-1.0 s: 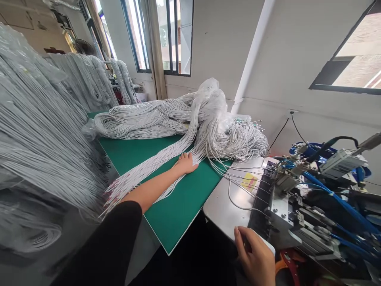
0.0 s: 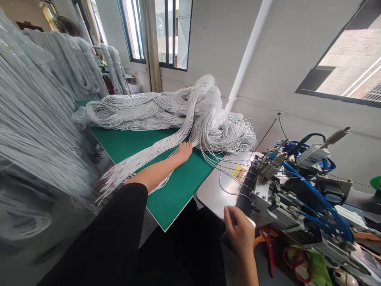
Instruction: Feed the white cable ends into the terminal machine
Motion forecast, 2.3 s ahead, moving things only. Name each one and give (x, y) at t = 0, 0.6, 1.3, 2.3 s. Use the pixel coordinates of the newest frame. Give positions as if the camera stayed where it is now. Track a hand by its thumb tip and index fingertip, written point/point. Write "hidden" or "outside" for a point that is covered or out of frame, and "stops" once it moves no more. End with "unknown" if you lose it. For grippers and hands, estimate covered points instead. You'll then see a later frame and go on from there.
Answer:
white cable bundle: (182, 153) (172, 167) (171, 161) hidden

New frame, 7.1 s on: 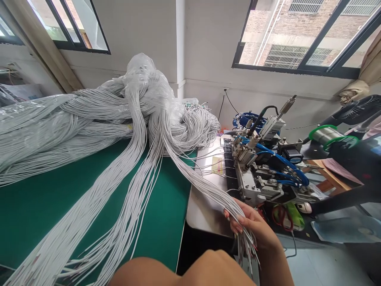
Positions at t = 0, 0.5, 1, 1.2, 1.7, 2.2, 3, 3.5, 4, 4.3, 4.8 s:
white cable bundle: (199, 183) (199, 183) (205, 187) (209, 188) (213, 194) (215, 195) (212, 194) (210, 192) (213, 200) (215, 205) (205, 194)
white cable bundle: (132, 211) (132, 211) (132, 211) (132, 211) (137, 197) (126, 207) (130, 206) (138, 193) (132, 196) (118, 228) (118, 228)
thick white cable bundle: (98, 195) (98, 195) (98, 195) (98, 195) (98, 195) (98, 195) (99, 186) (95, 202) stops
right hand: (239, 218)/(228, 203) (240, 217)/(228, 204) (241, 223)/(230, 209) (244, 223)/(229, 203) (242, 224)/(226, 203) (244, 224)/(229, 202) (242, 228)/(225, 206) (241, 226)/(227, 203) unknown

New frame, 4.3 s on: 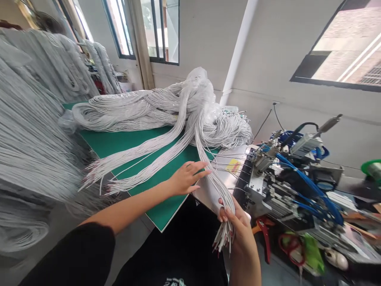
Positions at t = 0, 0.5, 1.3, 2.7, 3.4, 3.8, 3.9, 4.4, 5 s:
white cable bundle: (214, 181) (211, 177) (207, 179) (207, 176) (208, 176) (207, 176) stops
single white cable: hidden hidden (238, 215) (241, 202) (240, 202) (238, 196) hidden hidden hidden
single white cable: hidden hidden hidden hidden hidden hidden hidden (233, 226) (243, 211)
left hand: (198, 185)/(209, 171) (229, 205)/(240, 202) (231, 200)/(240, 204) (233, 197)/(237, 200) (228, 196)/(230, 199) (229, 196)/(232, 199) (230, 196)/(232, 199) (230, 197)/(239, 201) (233, 200)/(232, 203)
right hand: (228, 208)/(224, 194) (226, 214)/(231, 198) (244, 227)/(243, 231) (254, 208)/(254, 212) (249, 207)/(252, 217) (253, 213)/(252, 218) (254, 216)/(253, 222) (236, 236)/(238, 245) (260, 216)/(259, 221)

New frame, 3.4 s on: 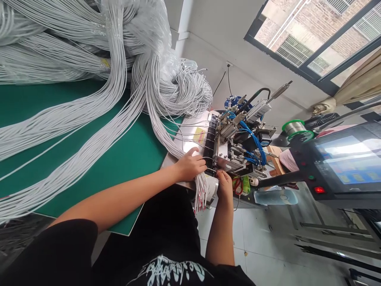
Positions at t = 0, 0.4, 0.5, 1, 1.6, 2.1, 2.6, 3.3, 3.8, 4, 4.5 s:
single white cable: hidden hidden hidden (208, 193) (215, 176) (214, 172) (210, 169) (209, 170) hidden hidden hidden
single white cable: hidden hidden hidden hidden hidden hidden hidden hidden hidden (206, 183) (215, 171)
left hand: (201, 167)/(202, 168) (201, 167)/(203, 168) (202, 167)/(204, 168) (203, 168)/(211, 169) (207, 171)/(205, 173) (206, 167)/(207, 169) (201, 163)/(200, 166) (198, 164)/(200, 166) (202, 165)/(206, 166) (202, 165)/(207, 167) (206, 165)/(207, 163)
right hand: (218, 171)/(219, 177) (221, 175)/(219, 178) (223, 178)/(220, 181) (211, 201)/(213, 205) (228, 177)/(226, 179) (222, 174)/(220, 178) (218, 171)/(218, 177) (218, 172)/(217, 177) (209, 196)/(209, 197) (210, 192)/(209, 194) (225, 176)/(223, 178)

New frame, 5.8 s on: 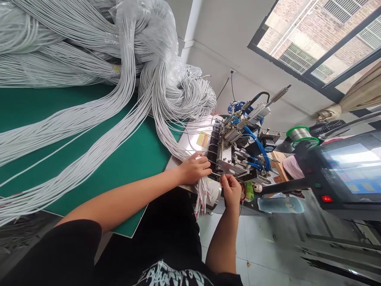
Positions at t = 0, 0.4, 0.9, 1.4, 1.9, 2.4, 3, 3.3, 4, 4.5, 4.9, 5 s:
single white cable: hidden hidden hidden (208, 186) (217, 178) (217, 177) (217, 178) (218, 176) (219, 175) (219, 175) (216, 174) (215, 174)
right hand: (223, 176)/(221, 180) (221, 175)/(222, 181) (227, 181)/(225, 184) (213, 195)/(211, 196) (224, 181)/(222, 183) (224, 181)/(223, 183) (223, 186)/(222, 185) (225, 185)/(223, 183) (229, 177)/(226, 178) (225, 176)/(223, 178) (222, 176)/(221, 181) (221, 176)/(221, 181)

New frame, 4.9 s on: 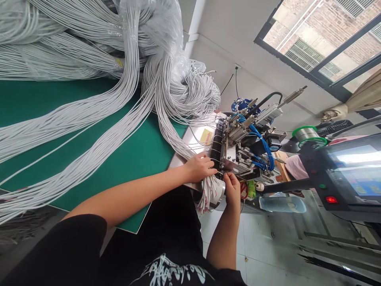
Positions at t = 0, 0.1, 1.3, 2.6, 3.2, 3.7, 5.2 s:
single white cable: hidden hidden (218, 178) (220, 174) (217, 172) (216, 168) hidden
right hand: (225, 174)/(224, 179) (225, 175)/(225, 179) (224, 188)/(224, 184) (225, 174)/(224, 179) (224, 174)/(224, 180) (232, 181)/(229, 183) (231, 176)/(229, 173)

